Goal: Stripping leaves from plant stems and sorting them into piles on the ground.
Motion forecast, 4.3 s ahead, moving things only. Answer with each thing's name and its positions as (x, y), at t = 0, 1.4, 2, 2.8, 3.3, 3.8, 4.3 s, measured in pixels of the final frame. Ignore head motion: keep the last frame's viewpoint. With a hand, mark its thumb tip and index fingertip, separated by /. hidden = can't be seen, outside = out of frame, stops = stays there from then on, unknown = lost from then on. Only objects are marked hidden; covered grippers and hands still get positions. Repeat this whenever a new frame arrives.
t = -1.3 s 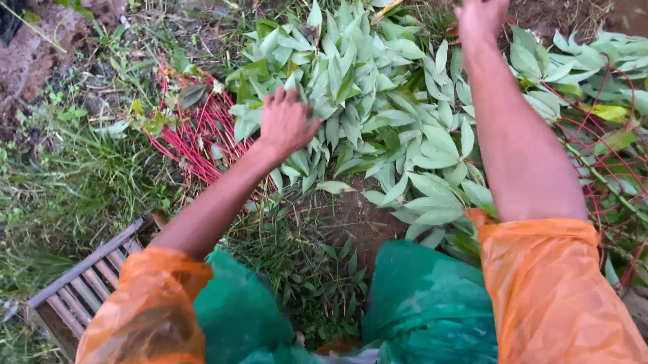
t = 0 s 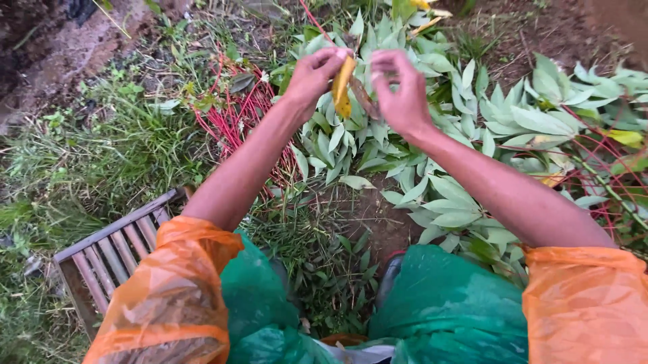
wilted yellow leaf: (343, 86) (337, 94) (347, 97) (349, 97) (349, 95) (355, 100) (351, 100)
left hand: (344, 57)/(353, 58) (341, 68)/(337, 60) stops
right hand: (375, 76)/(369, 68) (357, 73)/(354, 69) (353, 77)/(356, 71) (349, 80)/(352, 77) (360, 71)/(360, 72) (355, 78)/(355, 74) (355, 76)/(350, 75)

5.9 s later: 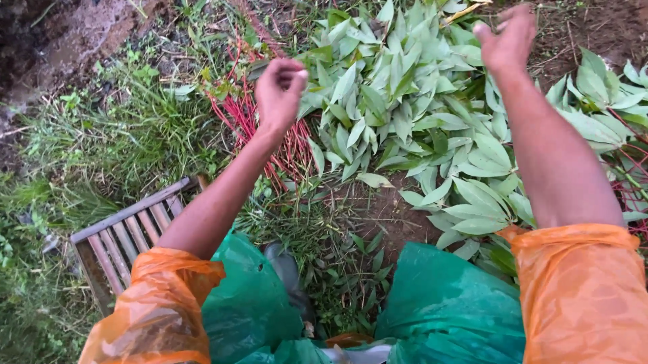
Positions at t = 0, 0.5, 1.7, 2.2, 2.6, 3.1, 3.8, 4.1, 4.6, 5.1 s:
heap of loose green leaves: (383, 91) (383, 91) (392, 85) (391, 77) (391, 79) (393, 82) (395, 78) (393, 86) (402, 83) (395, 90)
left hand: (304, 79)/(303, 70) (311, 124)/(304, 125) (351, 120)/(353, 107) (357, 144)/(364, 105) (365, 109)/(376, 60) (381, 87)/(357, 53) (378, 68)/(364, 37) (373, 120)/(368, 74) (349, 104)/(381, 70) (356, 98)/(342, 65)
right hand: (477, 27)/(516, 8) (350, 105)/(349, 101) (451, 46)/(439, 45) (383, 113)/(393, 95) (398, 84)/(401, 76) (413, 85)/(428, 48) (427, 88)/(445, 56) (410, 138)/(421, 81) (429, 108)/(414, 84) (444, 82)/(455, 61)

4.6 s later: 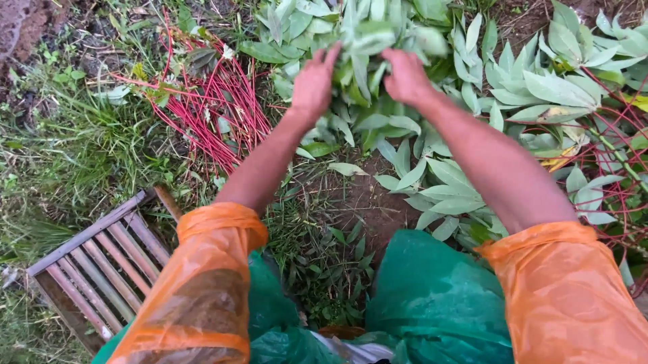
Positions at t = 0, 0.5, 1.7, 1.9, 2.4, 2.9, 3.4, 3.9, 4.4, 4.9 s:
heap of loose green leaves: (362, 59) (356, 68) (354, 74) stops
pale green lobed leaf: hidden hidden (361, 40) (356, 38) (342, 50) (323, 48) (343, 23) (330, 19) (331, 19) (331, 28)
yellow-green leaflet: hidden hidden hidden hidden hidden hidden (352, 42) (364, 19) (348, 19) outside
left hand: (309, 87)/(338, 45) (315, 80)/(295, 43) (351, 67)/(344, 54) (354, 61)/(350, 54) (336, 57)/(336, 55) (320, 58)/(315, 56) (345, 31)/(335, 32) (329, 38)/(326, 35) (329, 48)/(323, 45) (326, 48)/(322, 42)
right hand: (395, 83)/(377, 57) (408, 52)/(418, 26) (369, 53)/(374, 50) (358, 57)/(369, 48) (375, 19)/(375, 23) outside (342, 18)/(346, 23) outside/(374, 1) (353, 11)/(354, 7) outside

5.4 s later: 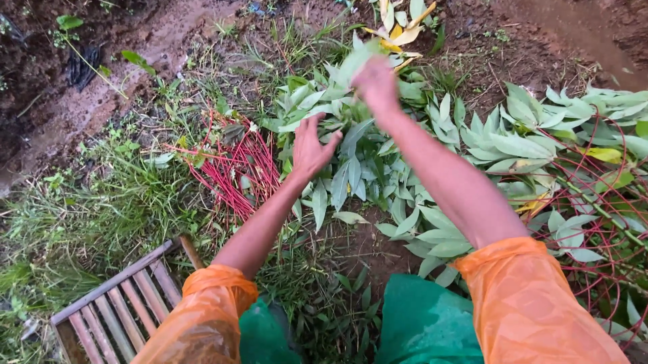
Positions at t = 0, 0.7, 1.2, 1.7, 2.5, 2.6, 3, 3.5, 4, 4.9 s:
heap of loose green leaves: (346, 126) (346, 126) (346, 126) (346, 126) (346, 126) (346, 126) (346, 126) (329, 127) (338, 126) (336, 130)
left hand: (340, 135)/(324, 117) (336, 161)/(329, 147) (320, 165)/(319, 150) (335, 156)/(329, 146) (324, 141)/(322, 127) (323, 146)/(323, 137) (332, 155)/(311, 123) (306, 132)/(301, 118) (330, 141)/(319, 114) (328, 150)/(324, 134)
right hand: (357, 82)/(367, 75) (377, 115)/(379, 98) (342, 180)/(343, 168) (331, 138)/(331, 139) (354, 127)/(353, 108) (353, 139)/(348, 122) (361, 138)/(387, 99) (349, 118)/(355, 103) (343, 145)/(341, 151) (363, 107)/(360, 99)

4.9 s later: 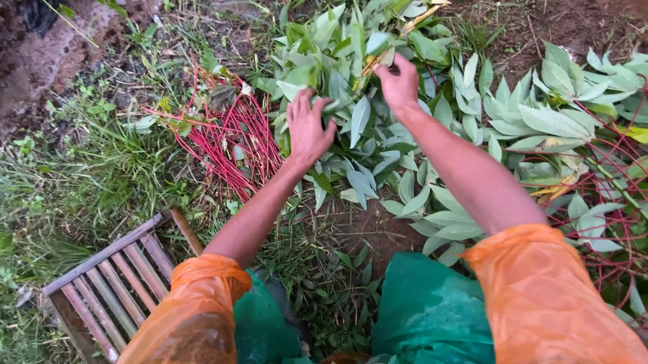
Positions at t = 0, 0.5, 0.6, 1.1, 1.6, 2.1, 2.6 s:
heap of loose green leaves: (344, 96) (352, 113) stops
withered yellow and green leaf: (373, 64) (359, 86) (357, 84) (349, 77) (357, 65) (333, 66) (320, 71)
left hand: (333, 119)/(330, 100) (364, 97)/(356, 77) (358, 100)/(352, 81) (343, 99)/(336, 58) (362, 80)/(358, 72) (337, 78)/(337, 77) (329, 84)/(329, 73)
right hand: (376, 68)/(374, 59) (372, 90)/(362, 82) (372, 90)/(367, 84) (371, 81)/(367, 85) (365, 91)/(366, 88) (362, 75)/(351, 79) (351, 79)/(351, 74)

